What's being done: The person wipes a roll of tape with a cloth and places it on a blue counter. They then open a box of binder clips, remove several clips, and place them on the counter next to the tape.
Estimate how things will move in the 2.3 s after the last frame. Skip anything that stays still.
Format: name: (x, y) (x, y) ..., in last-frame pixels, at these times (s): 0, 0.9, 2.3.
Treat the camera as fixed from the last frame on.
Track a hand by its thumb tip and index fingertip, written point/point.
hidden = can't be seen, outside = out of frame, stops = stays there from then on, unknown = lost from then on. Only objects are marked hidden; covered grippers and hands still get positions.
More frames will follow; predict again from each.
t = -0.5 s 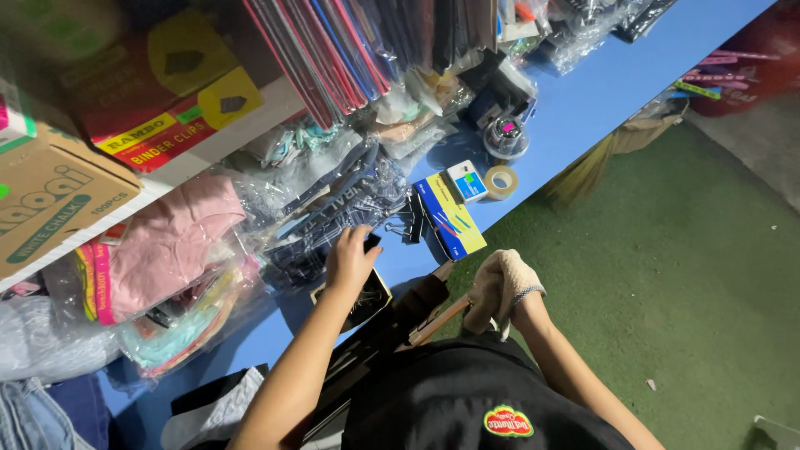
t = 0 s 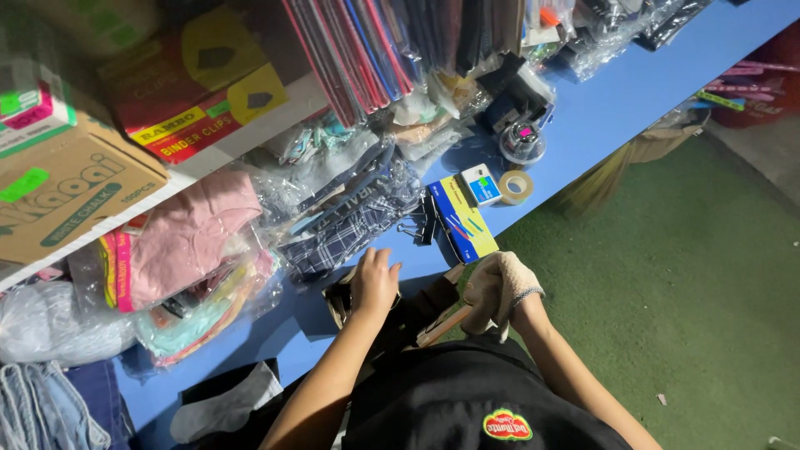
cream cloth: (499, 289) (480, 289) (506, 290)
black binder clip: (374, 258) (360, 290) hidden
black binder clip: (424, 228) (424, 228) (390, 202)
left hand: (401, 267)/(388, 253) (350, 310)/(362, 294) (401, 208)/(383, 200)
right hand: (497, 262)/(492, 268) (477, 256)/(470, 265) (507, 258)/(497, 269)

